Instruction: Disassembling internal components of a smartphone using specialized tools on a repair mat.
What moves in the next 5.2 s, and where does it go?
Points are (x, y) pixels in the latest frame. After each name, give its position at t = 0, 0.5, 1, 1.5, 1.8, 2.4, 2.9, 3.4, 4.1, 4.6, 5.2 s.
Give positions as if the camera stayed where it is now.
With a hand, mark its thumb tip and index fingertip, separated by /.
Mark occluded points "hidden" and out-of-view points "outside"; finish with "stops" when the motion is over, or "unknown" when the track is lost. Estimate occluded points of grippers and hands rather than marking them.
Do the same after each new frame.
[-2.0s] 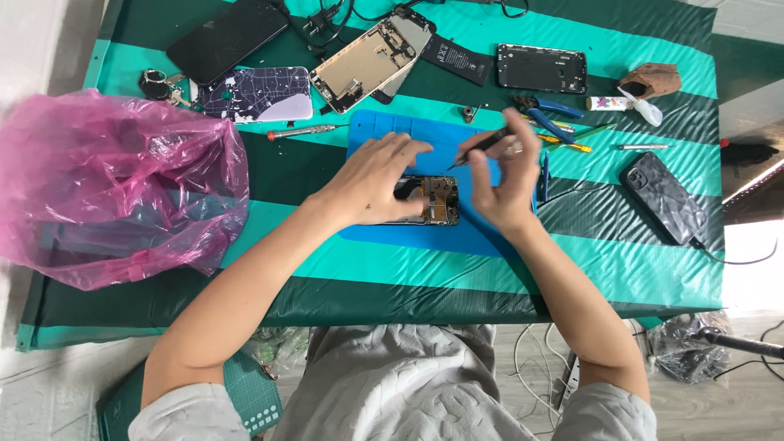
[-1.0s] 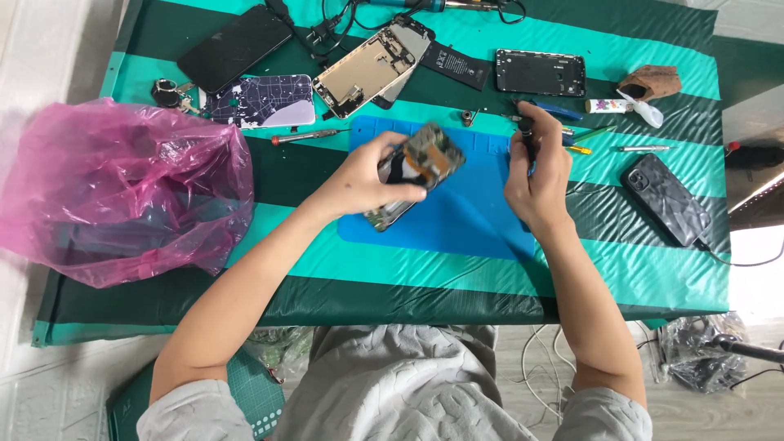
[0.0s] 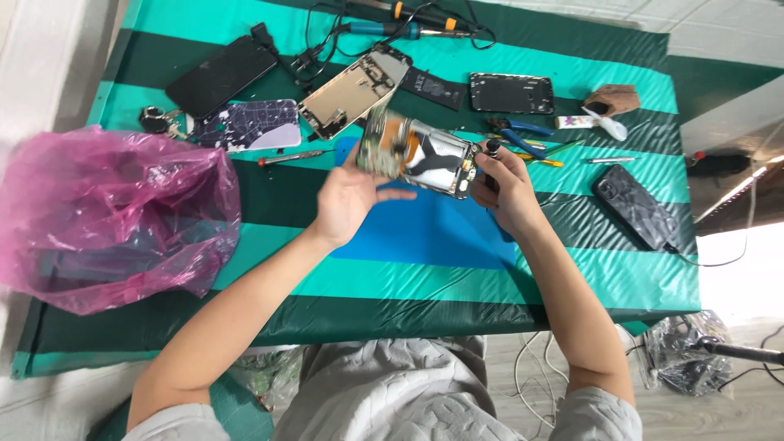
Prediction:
opened smartphone with exposed internals: (419, 154) (420, 245) (410, 225) (408, 225) (407, 226) (407, 225) (407, 225) (406, 227) (409, 221) (412, 218) (417, 221)
black precision screwdriver: (492, 164) (455, 186) (490, 147) (481, 156) (470, 168) (459, 189) (459, 190) (459, 197) (465, 187) (460, 187) (466, 184)
left hand: (363, 171)/(384, 137) (442, 240)/(446, 213) (422, 196)/(421, 195) (418, 193)/(419, 204) (414, 191)/(417, 193) (425, 192)/(423, 198) (414, 189)/(413, 204) (413, 190)/(413, 207) (424, 208)/(426, 189) (424, 200)/(417, 204) (424, 206)/(415, 215)
right hand: (477, 156)/(478, 166) (435, 188)/(440, 213) (489, 156)/(470, 153) (475, 160)/(469, 168) (465, 167)/(459, 174) (441, 191)/(444, 206) (438, 188)/(444, 207) (437, 194)/(436, 206) (447, 186)/(447, 203) (423, 194)/(433, 203) (429, 191)/(430, 195)

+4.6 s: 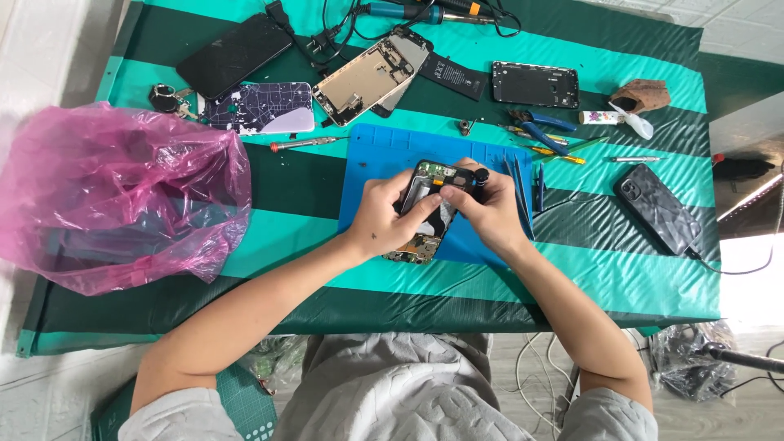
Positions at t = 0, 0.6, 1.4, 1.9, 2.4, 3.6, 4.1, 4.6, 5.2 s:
black precision screwdriver: (479, 181) (486, 178) (489, 194) (492, 196) (491, 197) (492, 198) (493, 207) (491, 222) (488, 230)
left hand: (442, 193)/(434, 197) (442, 200)/(431, 209) (445, 213)/(435, 218) (448, 213)/(437, 220) (446, 213)/(427, 221) (445, 218)/(426, 230) (447, 215)/(425, 228) (441, 213)/(436, 217) (439, 213)/(427, 221)
right hand: (440, 186)/(449, 197) (446, 184)/(447, 188) (450, 197)/(453, 199) (450, 202)/(457, 201) (442, 205)/(451, 198) (445, 211)/(450, 205) (448, 206)/(449, 205) (445, 211)/(444, 200) (442, 215)/(436, 202)

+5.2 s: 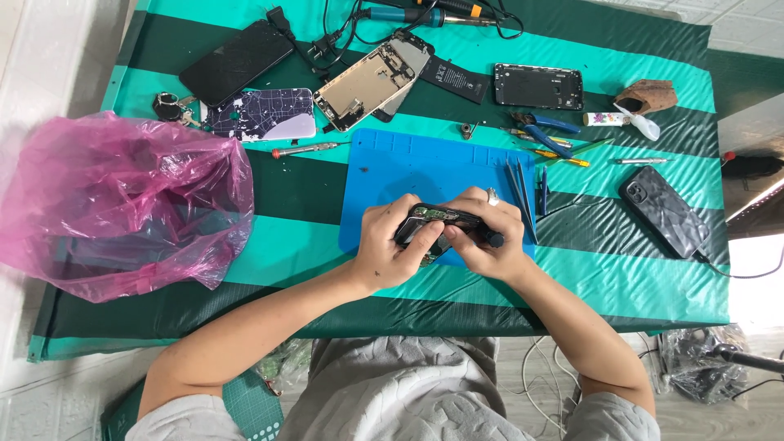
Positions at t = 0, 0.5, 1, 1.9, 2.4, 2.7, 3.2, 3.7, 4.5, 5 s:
black precision screwdriver: (489, 238) (488, 236) (486, 238) (489, 225) (497, 209) (498, 211) (493, 228) (493, 236) (494, 232) (486, 196)
left hand: (440, 221)/(427, 228) (435, 218)/(426, 228) (433, 218)/(422, 229) (434, 206)/(429, 222) (442, 205)/(434, 222) (444, 209)/(441, 220) (443, 218)/(428, 237) (441, 222)/(423, 237) (438, 218)/(419, 231) (424, 190)/(420, 201)
right hand: (442, 222)/(436, 209) (439, 223)/(432, 209) (438, 224)/(432, 207) (442, 211)/(436, 201) (445, 204)/(447, 203) (448, 204)/(452, 206) (445, 218)/(453, 221) (444, 224)/(448, 224) (444, 215)/(445, 215) (451, 189)/(452, 170)

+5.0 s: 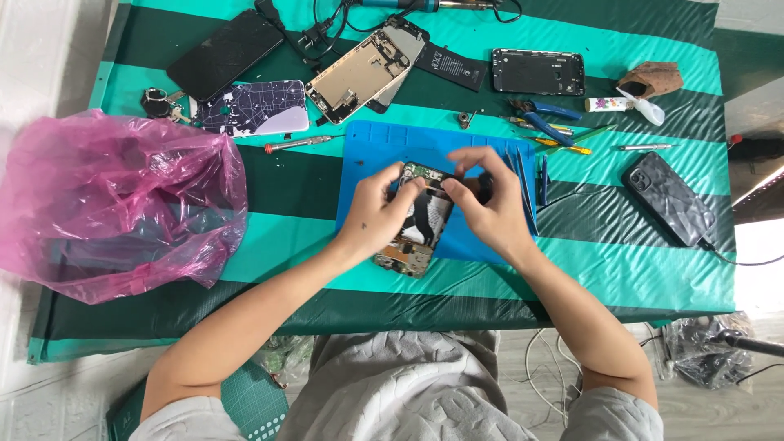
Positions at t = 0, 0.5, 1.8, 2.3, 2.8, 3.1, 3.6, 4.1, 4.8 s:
opened smartphone with exposed internals: (416, 220) (390, 217) (409, 213) stops
black precision screwdriver: (484, 187) (490, 163) (515, 140) (500, 149) (494, 147) (489, 146) (524, 125) (515, 129) (513, 130)
left hand: (421, 183)/(417, 194) (418, 189)/(405, 168) (430, 243)/(452, 187) (424, 243)/(453, 190) (424, 242)/(457, 190) (423, 242)/(454, 182) (430, 242)/(457, 185) (430, 243)/(453, 177) (431, 243)/(452, 176)
right hand: (448, 181)/(448, 161) (489, 168)/(477, 150) (516, 130)/(536, 109) (499, 145)/(504, 116) (493, 152)/(496, 112) (486, 166)/(488, 110) (516, 131)/(545, 92) (510, 134)/(532, 96) (509, 134)/(531, 97)

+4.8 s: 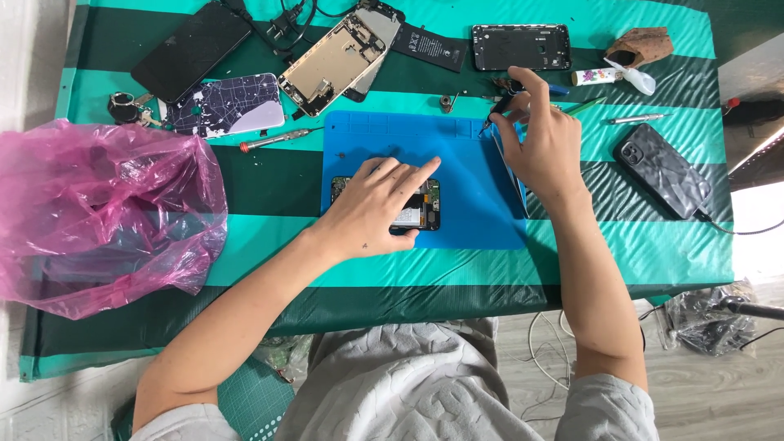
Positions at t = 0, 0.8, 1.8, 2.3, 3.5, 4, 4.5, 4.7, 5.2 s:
opened smartphone with exposed internals: (393, 205) (402, 204) (431, 171) (444, 160) (431, 178) (426, 165) stops
black precision screwdriver: (497, 110) (468, 176) hidden hidden hidden (476, 182) stops
left hand: (419, 233)/(436, 162) (371, 227)/(412, 162) (396, 174)/(418, 144) (379, 165)/(403, 119) (339, 104)/(343, 82) (416, 173)/(408, 147) (425, 191)/(408, 151) (425, 190)/(410, 152) (419, 186)/(411, 152)
right hand: (493, 115)/(513, 74) (470, 188)/(444, 146) (458, 170)/(411, 153) (449, 154)/(434, 116) (430, 181)/(418, 148) (475, 121)/(449, 136) (479, 98)/(490, 84) (473, 100)/(480, 81) (474, 101)/(479, 74)

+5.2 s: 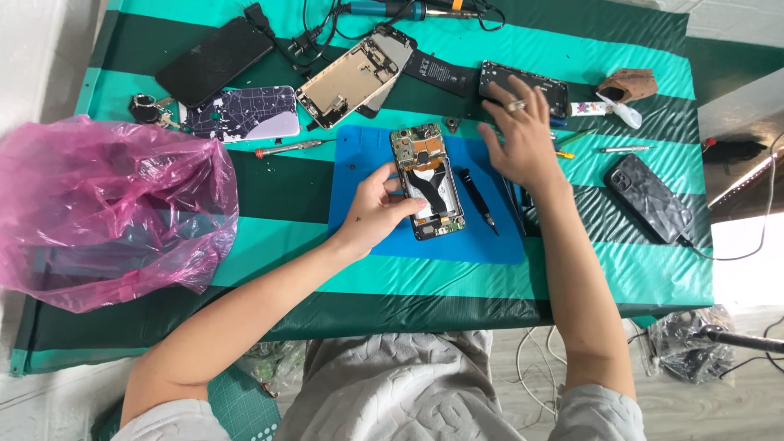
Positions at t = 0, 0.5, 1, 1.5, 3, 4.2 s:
opened smartphone with exposed internals: (428, 181) (426, 182) (429, 181) (409, 162) (397, 146) (399, 151)
gray phone back cover with black interior: (524, 91) (524, 88) (587, 76) (563, 67) (398, 139) (401, 146)
left hand: (426, 201)/(419, 169) (425, 202)/(420, 170) (428, 202)/(420, 169) (415, 189)/(396, 162) (377, 164)/(362, 126) (386, 169)/(368, 126)
right hand: (478, 125)/(483, 101) (479, 125)/(485, 108) (601, 81)/(617, 78) (593, 101)/(592, 82) (431, 199)/(448, 134) (431, 201)/(452, 145)

